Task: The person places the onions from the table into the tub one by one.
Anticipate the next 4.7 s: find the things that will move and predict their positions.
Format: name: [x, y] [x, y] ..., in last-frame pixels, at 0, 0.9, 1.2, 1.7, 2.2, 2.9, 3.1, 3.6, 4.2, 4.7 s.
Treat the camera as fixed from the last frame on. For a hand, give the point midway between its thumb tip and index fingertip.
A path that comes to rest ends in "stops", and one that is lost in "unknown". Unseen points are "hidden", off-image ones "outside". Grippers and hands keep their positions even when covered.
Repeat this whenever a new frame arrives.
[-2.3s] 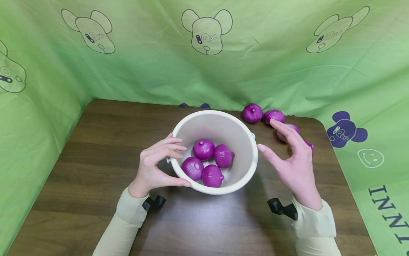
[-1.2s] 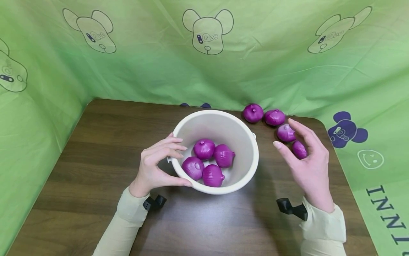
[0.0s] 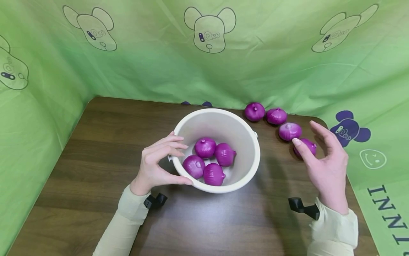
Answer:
right hand: [314, 132] [326, 132] [330, 133] [333, 133] [330, 137] [325, 144] [325, 144] [322, 147] [319, 146] [318, 146]

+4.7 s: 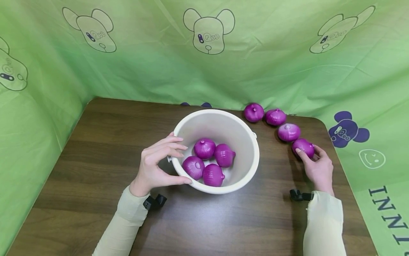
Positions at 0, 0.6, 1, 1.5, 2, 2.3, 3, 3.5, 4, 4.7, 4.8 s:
purple onion: [304, 149] [303, 149] [306, 147] [308, 144] [307, 142] [306, 141] [302, 136] [298, 133] [294, 129] [286, 127] [285, 127]
right hand: [317, 146] [317, 147] [320, 145] [322, 143] [322, 141] [321, 140] [317, 135] [312, 132] [308, 128] [300, 128] [298, 127]

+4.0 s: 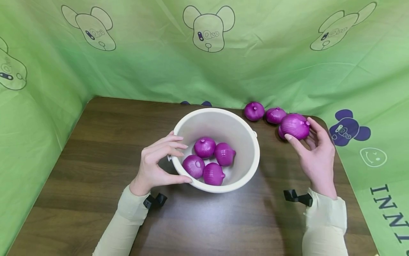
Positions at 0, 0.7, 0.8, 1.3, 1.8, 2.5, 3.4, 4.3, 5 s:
purple onion: [295, 127] [287, 125] [286, 125] [280, 124] [277, 123] [271, 123] [261, 125] [246, 129] [196, 146]
right hand: [309, 127] [300, 126] [299, 126] [294, 126] [291, 126] [285, 125] [276, 128] [261, 131] [260, 133]

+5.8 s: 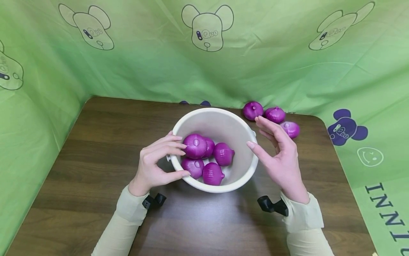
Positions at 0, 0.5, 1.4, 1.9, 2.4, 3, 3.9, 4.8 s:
right hand: [265, 131] [270, 131] [279, 129] [292, 124] [314, 115] [328, 104] [318, 111] [314, 114]

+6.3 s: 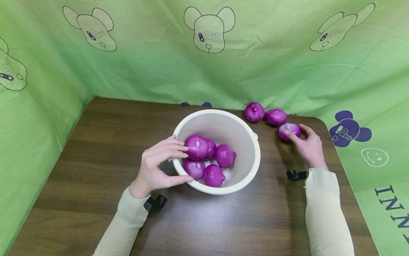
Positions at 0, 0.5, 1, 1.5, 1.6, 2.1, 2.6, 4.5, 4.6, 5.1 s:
purple onion with pale top: [289, 132] [290, 131] [290, 131] [290, 131] [290, 131] [290, 131] [287, 132] [285, 120] stops
right hand: [305, 127] [304, 127] [303, 128] [303, 128] [303, 128] [303, 128] [300, 129] [299, 119] stops

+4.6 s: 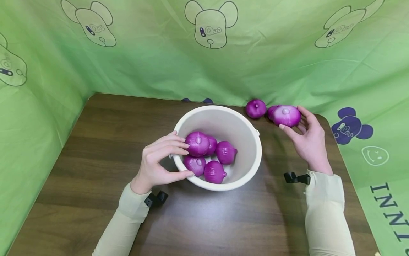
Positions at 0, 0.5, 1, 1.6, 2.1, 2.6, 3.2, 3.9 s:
purple onion with pale top: [287, 117] [286, 115] [286, 110] [284, 108] [281, 110] [268, 115] [243, 147] [229, 163]
right hand: [301, 116] [300, 115] [300, 112] [299, 112] [296, 114] [286, 121] [265, 140] [268, 134]

